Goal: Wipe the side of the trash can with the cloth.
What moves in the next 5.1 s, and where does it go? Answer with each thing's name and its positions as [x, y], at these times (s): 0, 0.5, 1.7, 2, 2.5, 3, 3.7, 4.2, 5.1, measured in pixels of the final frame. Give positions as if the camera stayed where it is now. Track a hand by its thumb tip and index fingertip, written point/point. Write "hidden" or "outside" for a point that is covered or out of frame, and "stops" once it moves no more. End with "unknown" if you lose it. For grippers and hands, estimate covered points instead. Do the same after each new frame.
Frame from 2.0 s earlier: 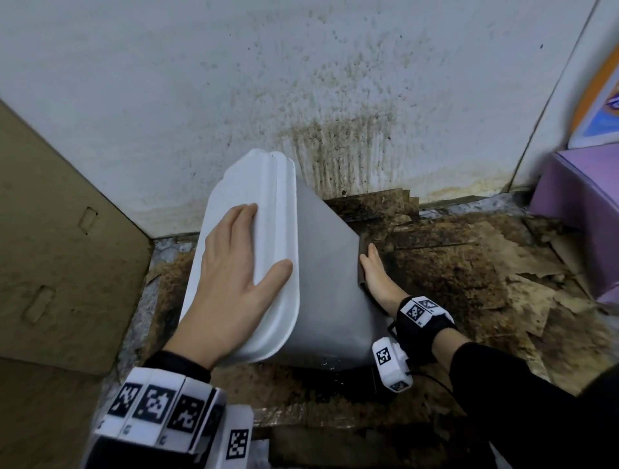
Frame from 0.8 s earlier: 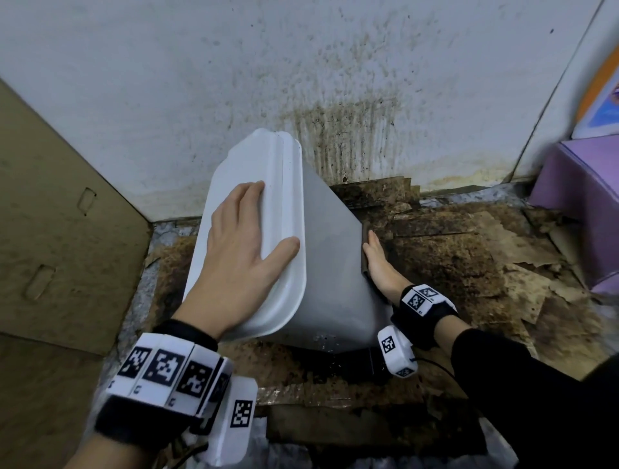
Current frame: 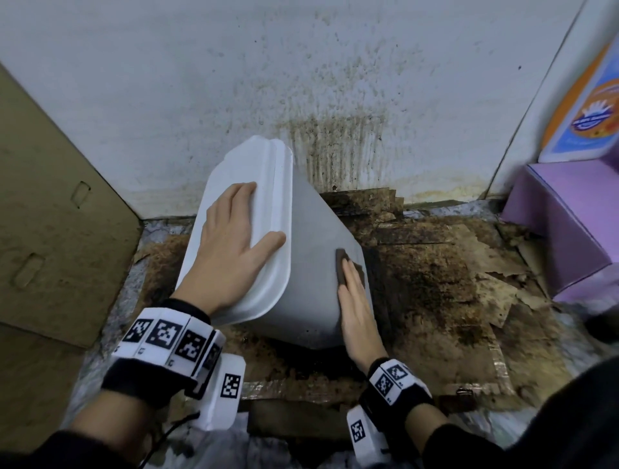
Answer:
gray trash can with white lid: [276, 247] [273, 250] [276, 251] [277, 249] [270, 246] [274, 248] [283, 238] [334, 244] [341, 249]
dark brown cloth: [343, 271] [342, 276] [333, 284] [319, 259] [287, 217] [296, 178] [320, 238] [397, 231] [409, 227]
left hand: [279, 230]/[255, 183] [271, 231]/[247, 184] [243, 220]/[247, 189] [253, 218]/[258, 195] [264, 214]/[262, 184] [261, 214]/[261, 179] [297, 212]/[292, 180] [310, 188]/[307, 155] [325, 234]/[292, 210]
right hand: [344, 285]/[345, 259] [337, 283]/[343, 262] [340, 285]/[339, 264] [327, 256]/[320, 231] [284, 204]/[287, 169] [281, 156]/[284, 147] [324, 225]/[328, 183] [398, 215]/[405, 186] [371, 229]/[413, 188]

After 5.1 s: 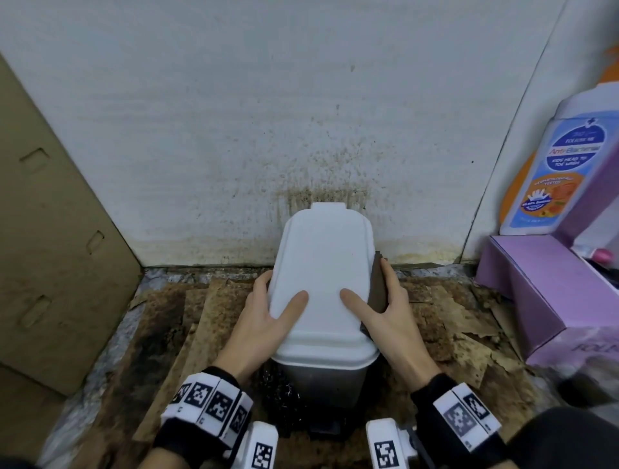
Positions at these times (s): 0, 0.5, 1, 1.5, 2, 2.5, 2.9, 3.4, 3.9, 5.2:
gray trash can with white lid: [322, 305] [319, 306] [314, 303] [315, 301] [320, 306] [320, 304] [324, 306] [322, 307] [298, 303] [261, 294]
dark brown cloth: [377, 288] [362, 305] [381, 245] [398, 251] [406, 282] [414, 254] [426, 276] [421, 279] [379, 274] [309, 288]
left hand: [308, 291]/[284, 269] [292, 285]/[275, 264] [294, 304]/[253, 306] [268, 284]/[242, 268] [252, 263]/[230, 255] [263, 285]/[230, 270] [255, 264]/[236, 245] [252, 262]/[229, 251] [359, 251]/[354, 223] [296, 227]/[297, 208]
right hand: [344, 289]/[382, 256] [328, 297]/[382, 271] [359, 226]/[381, 210] [375, 235]/[398, 222] [392, 262]/[427, 258] [397, 238]/[401, 225] [410, 262]/[427, 247] [428, 268]/[421, 259] [388, 257]/[383, 239] [319, 282]/[320, 257]

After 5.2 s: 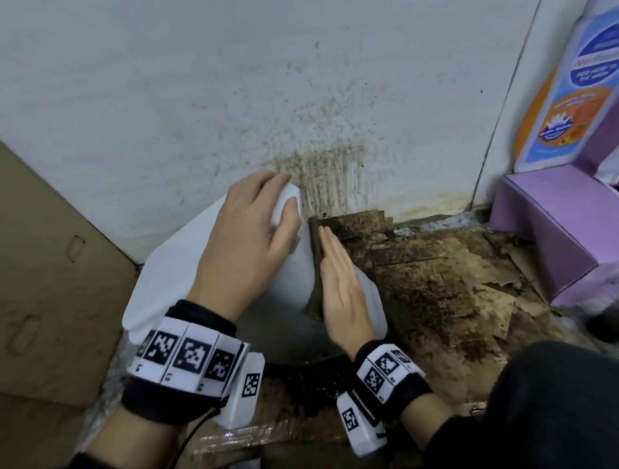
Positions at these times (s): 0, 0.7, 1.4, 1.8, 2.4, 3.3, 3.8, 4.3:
dark brown cloth: [315, 268] [297, 274] [346, 290] [292, 263] [326, 274] [348, 292] [329, 278] [336, 281]
left hand: [289, 201]/[286, 177] [296, 204]/[291, 179] [277, 205]/[276, 179] [275, 206]/[274, 180] [269, 205]/[270, 181] [259, 201]/[264, 179] [278, 206]/[282, 182] [275, 201]/[278, 178]
right hand: [326, 259]/[323, 230] [311, 234]/[303, 204] [358, 276]/[353, 254] [308, 251]/[300, 217] [337, 257]/[325, 232] [358, 277]/[356, 257] [342, 276]/[335, 246] [347, 276]/[342, 248]

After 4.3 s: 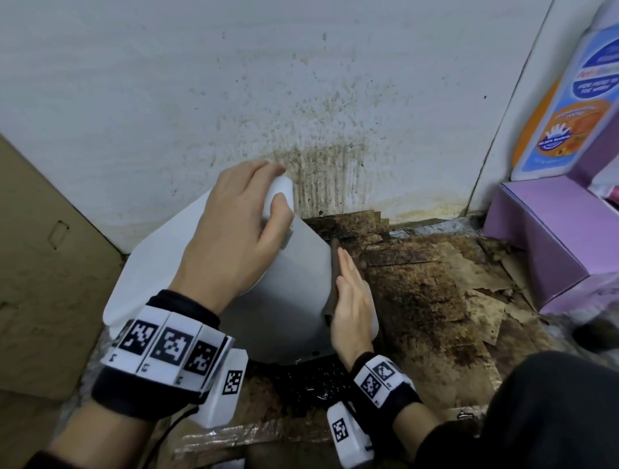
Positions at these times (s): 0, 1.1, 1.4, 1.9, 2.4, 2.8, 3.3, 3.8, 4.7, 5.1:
gray trash can with white lid: [247, 280] [250, 285] [249, 285] [257, 285] [258, 281] [269, 279] [300, 283] [329, 296] [330, 286] [333, 282]
dark brown cloth: [333, 280] [321, 268] [302, 263] [360, 299] [325, 227] [343, 227] [407, 216] [452, 248] [457, 271] [421, 208]
left hand: [277, 194]/[280, 170] [279, 196]/[284, 172] [282, 196]/[286, 172] [296, 199]/[299, 174] [311, 202]/[308, 173] [313, 196]/[332, 166] [221, 239]/[197, 220] [274, 269]/[216, 251] [254, 230]/[213, 224] [299, 262]/[245, 250]
right hand: [345, 276]/[340, 246] [331, 249]/[324, 225] [314, 246]/[310, 214] [361, 286]/[360, 265] [341, 212]/[325, 185] [353, 195]/[342, 168] [385, 209]/[388, 176] [417, 228]/[429, 204] [456, 258]/[460, 239] [402, 204]/[395, 187]

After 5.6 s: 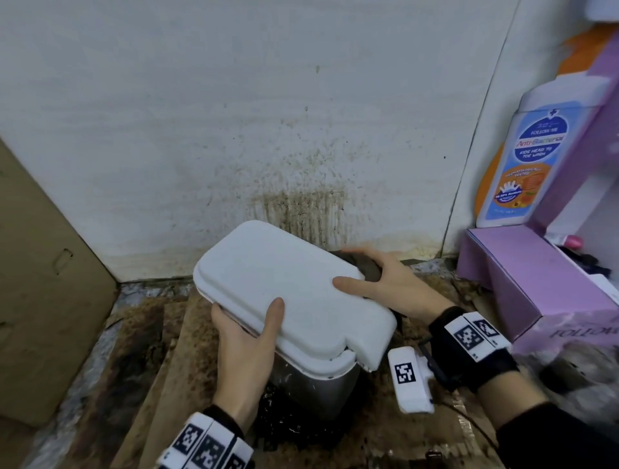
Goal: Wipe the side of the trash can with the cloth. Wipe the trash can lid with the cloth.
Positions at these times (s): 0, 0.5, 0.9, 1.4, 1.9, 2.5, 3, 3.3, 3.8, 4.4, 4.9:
gray trash can with white lid: [300, 309] [301, 311] [300, 322] [300, 329] [292, 332] [305, 320] [298, 322] [304, 321] [296, 328] [302, 329] [281, 328]
dark brown cloth: [363, 266] [372, 310] [364, 330] [366, 323] [304, 318] [301, 242] [300, 323] [317, 254] [317, 316] [359, 320] [335, 372]
left hand: [280, 304]/[237, 285] [265, 279]/[247, 251] [261, 281]/[242, 260] [259, 293]/[245, 273] [279, 364]/[249, 286] [278, 369]/[248, 285] [280, 371]/[250, 290] [279, 369]/[251, 287] [280, 368]/[254, 291] [280, 367]/[251, 290] [316, 327]/[303, 278]
right hand: [335, 279]/[338, 250] [331, 306]/[363, 279] [329, 319]/[369, 294] [357, 318]/[364, 298] [284, 340]/[278, 296] [288, 248]/[277, 225] [289, 356]/[263, 312] [302, 264]/[288, 237] [303, 339]/[291, 294] [364, 323]/[364, 296] [345, 335]/[329, 310]

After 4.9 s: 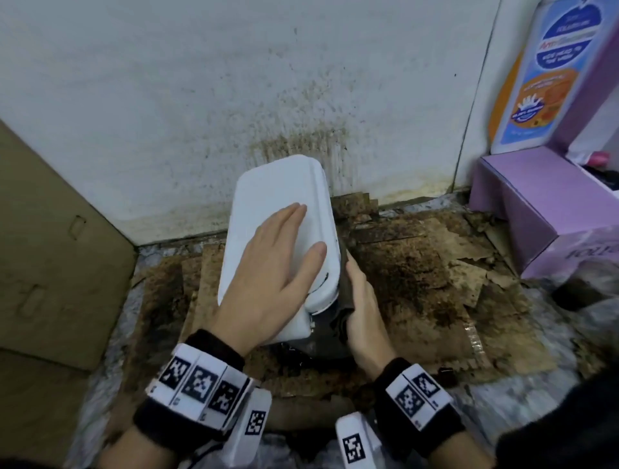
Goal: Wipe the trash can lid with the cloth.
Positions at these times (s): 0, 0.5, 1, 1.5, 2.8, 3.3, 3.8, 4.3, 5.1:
gray trash can with white lid: [287, 256] [258, 268] [256, 263] [257, 262] [252, 266] [254, 264] [250, 264] [254, 267] [246, 264]
dark brown cloth: [344, 295] [267, 278] [326, 298] [275, 275] [337, 308] [316, 292] [319, 295] [341, 310] [270, 270]
left hand: [319, 247]/[304, 206] [247, 259]/[220, 218] [249, 259]/[224, 216] [253, 263]/[227, 218] [247, 261]/[221, 218] [252, 260]/[226, 218] [247, 261]/[221, 219] [252, 261]/[226, 218] [245, 261]/[219, 218]
right hand: [351, 258]/[335, 239] [263, 280]/[269, 249] [328, 295]/[332, 276] [282, 277]/[282, 246] [339, 305]/[341, 285] [317, 292]/[321, 269] [323, 296]/[323, 272] [344, 303]/[348, 288] [272, 273]/[274, 242]

